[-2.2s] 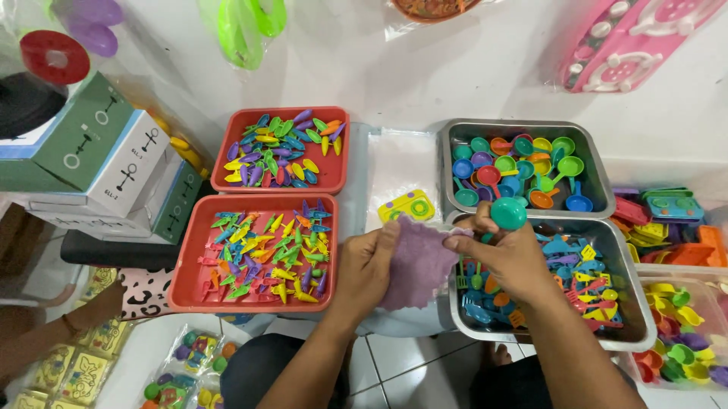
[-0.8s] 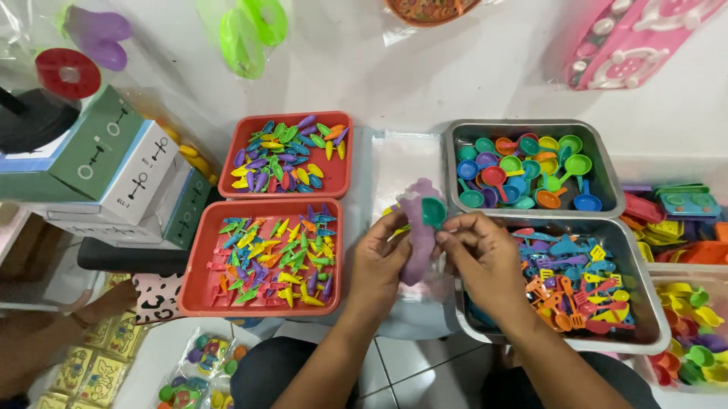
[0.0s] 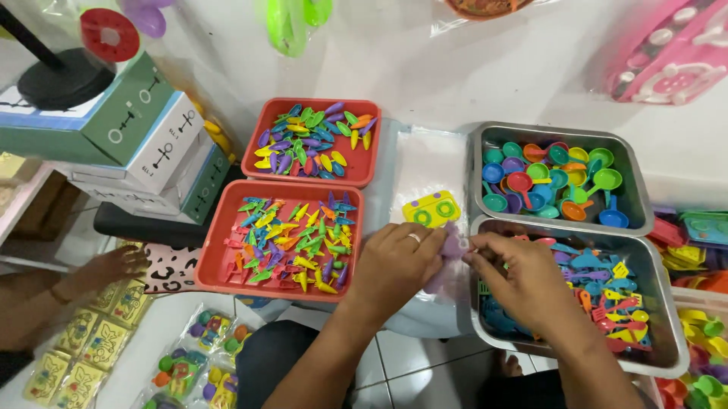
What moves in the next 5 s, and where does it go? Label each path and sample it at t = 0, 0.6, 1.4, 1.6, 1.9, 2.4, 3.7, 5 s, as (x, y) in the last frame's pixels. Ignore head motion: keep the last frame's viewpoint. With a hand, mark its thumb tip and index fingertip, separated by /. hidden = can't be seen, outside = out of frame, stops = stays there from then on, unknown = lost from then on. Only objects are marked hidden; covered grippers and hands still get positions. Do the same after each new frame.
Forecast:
purple cloth: (447, 256) (436, 260) (434, 251) (433, 249) (440, 247) (441, 288) (436, 240) (441, 245)
teal toy frying pan: (455, 236) (454, 254) (436, 229) (438, 225) (438, 224) (438, 246) hidden (435, 223)
left hand: (441, 246)/(443, 234) (433, 244)/(432, 229) (433, 234)/(447, 226) (427, 232)/(443, 234) (438, 236)/(443, 231) (447, 273)/(441, 267) (436, 259)/(450, 240) (433, 228)/(438, 230)
right hand: (468, 258)/(461, 251) (462, 261)/(458, 254) (450, 255)/(447, 249) (446, 258)/(438, 252) (451, 253)/(442, 251) (448, 269)/(446, 274) (456, 268)/(457, 271) (450, 256)/(452, 254)

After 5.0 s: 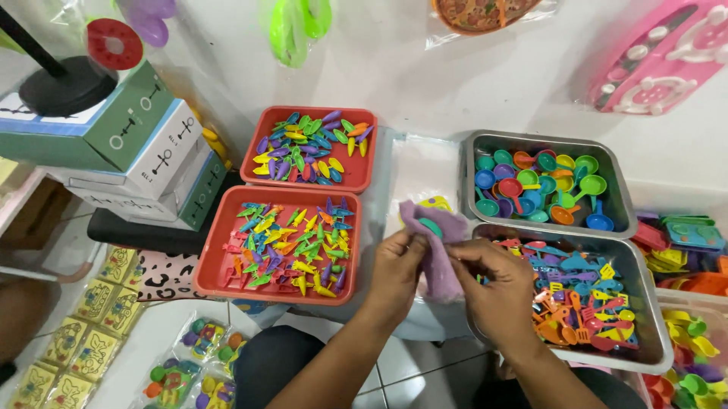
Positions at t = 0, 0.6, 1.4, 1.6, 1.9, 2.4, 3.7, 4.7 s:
purple cloth: (437, 248) (458, 271) (351, 202) (357, 216) (443, 233) (503, 231) (505, 228) (453, 257)
teal toy frying pan: (430, 227) (476, 239) (434, 224) (427, 216) stops
left hand: (428, 231)/(433, 233) (459, 256)/(452, 262) (310, 198)/(344, 189) (330, 195)/(364, 192) (416, 230)/(421, 210) (310, 173)/(317, 164) (343, 118)/(336, 115) (453, 247)/(459, 241)
right hand: (445, 258)/(447, 256) (473, 245)/(468, 232) (436, 221)/(443, 211) (425, 202)/(432, 182) (425, 252)/(438, 218) (503, 218)/(504, 209) (507, 217)/(503, 208) (462, 255)/(460, 235)

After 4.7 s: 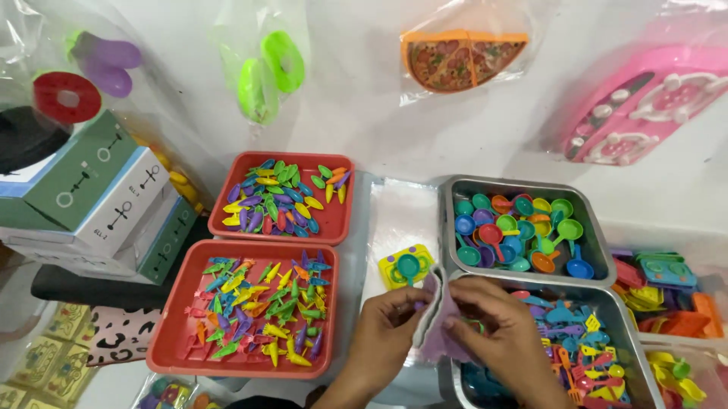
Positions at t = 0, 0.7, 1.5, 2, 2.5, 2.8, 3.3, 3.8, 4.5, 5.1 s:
purple cloth: (437, 320) (431, 314) (446, 305) (445, 312) (444, 310) (445, 311) (447, 300) (449, 313) (450, 306) (463, 295)
left hand: (436, 309)/(442, 301) (423, 297)/(436, 304) (424, 294)/(427, 322) (423, 298)/(440, 295) (430, 299)/(451, 292) (426, 297)/(446, 303) (427, 299)/(434, 321) (425, 299)/(440, 306) (439, 311)/(420, 339) (451, 306)/(446, 285)
right hand: (446, 319)/(443, 295) (437, 312)/(443, 299) (446, 302)/(447, 300) (446, 312)/(442, 294) (444, 311)/(451, 294) (447, 308)/(451, 295) (450, 302)/(453, 296) (450, 312)/(452, 298) (449, 302)/(461, 304) (465, 284)/(459, 281)

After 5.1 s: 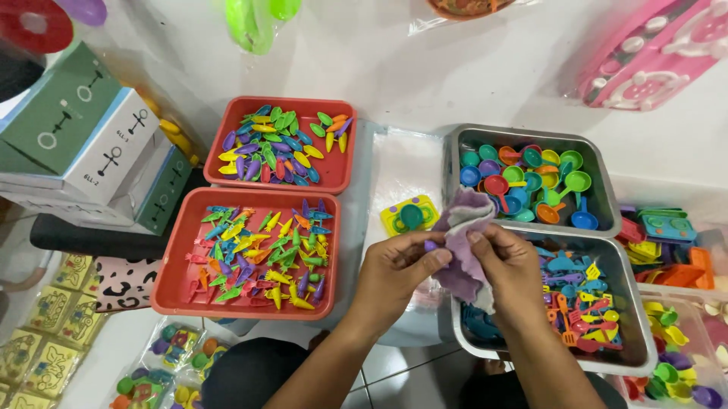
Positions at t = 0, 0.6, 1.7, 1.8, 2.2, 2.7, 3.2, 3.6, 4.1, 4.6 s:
purple cloth: (466, 244) (450, 245) (460, 251) (471, 240) (479, 236) (467, 245) (475, 240) (453, 266) (449, 260) (448, 262)
small purple toy vegetable: (431, 245) (426, 241) (461, 237) (462, 236) (465, 234) (468, 231) (463, 228) (445, 263) (447, 266) (450, 269)
left hand: (455, 254)/(450, 234) (436, 247)/(433, 229) (439, 264)/(458, 244) (430, 260)/(450, 245) (419, 259)/(454, 239) (416, 254)/(453, 240) (420, 249)/(445, 235) (439, 246)/(437, 228) (447, 257)/(444, 242) (443, 254)/(440, 239)
right hand: (468, 233)/(463, 231) (455, 248)/(451, 232) (462, 249)/(467, 234) (467, 244)/(467, 228) (471, 240)/(472, 217) (456, 251)/(466, 218) (466, 246)/(463, 233) (447, 258)/(457, 246) (452, 258)/(457, 244) (454, 257)/(453, 246)

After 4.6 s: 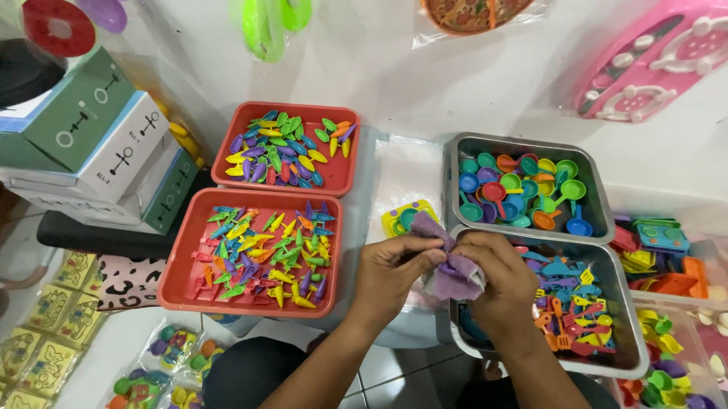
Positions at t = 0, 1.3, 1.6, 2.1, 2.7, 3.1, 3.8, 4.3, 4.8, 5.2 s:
purple cloth: (447, 264) (443, 263) (483, 237) (501, 232) (516, 228) (506, 230) (494, 233) (457, 243) (452, 262) (459, 265)
small purple toy vegetable: (448, 270) (429, 230) (388, 211) (413, 192) (404, 194) stops
small green toy vegetable pieces: hidden hidden hidden hidden hidden (278, 252) (363, 231) (449, 241) hidden hidden
left hand: (442, 256)/(439, 241) (438, 249)/(426, 217) (406, 225)/(385, 196) (417, 205)/(409, 177) (291, 251)/(284, 236) (290, 258)/(284, 253) (366, 239)/(355, 229) (442, 245)/(434, 237) (441, 251)/(443, 242) (444, 255)/(456, 260)
right hand: (452, 259)/(452, 249) (444, 266)/(444, 248) (492, 229)/(485, 229) (518, 222)/(525, 215) (536, 215)/(537, 201) (525, 214)/(527, 206) (515, 217)/(519, 209) (497, 250)/(449, 228) (451, 254)/(453, 245) (454, 257)/(462, 259)

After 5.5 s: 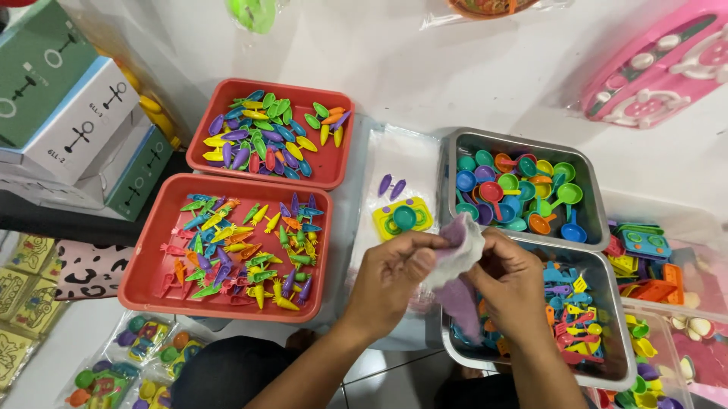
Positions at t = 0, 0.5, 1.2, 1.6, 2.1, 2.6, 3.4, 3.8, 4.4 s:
purple cloth: (457, 267) (458, 259) (457, 257) (461, 249) (482, 231) (461, 250) (462, 251) (458, 254) (453, 262)
small green toy vegetable pieces: hidden hidden hidden (439, 252) (448, 240) (453, 236) (459, 231) (453, 243) (451, 255)
left hand: (433, 254)/(450, 247) (441, 267)/(451, 239) (436, 254)/(442, 227) (437, 260)/(450, 236) (441, 254)/(439, 235) (437, 255)/(437, 239) (425, 254)/(443, 229) (433, 253)/(430, 218) (437, 259)/(440, 227)
right hand: (455, 259)/(460, 251) (455, 249)/(456, 242) (456, 251)/(458, 248) (467, 243)/(462, 236) (494, 225)/(480, 219) (458, 248)/(463, 232) (461, 247)/(466, 239) (445, 257)/(454, 240) (443, 263)/(448, 250)

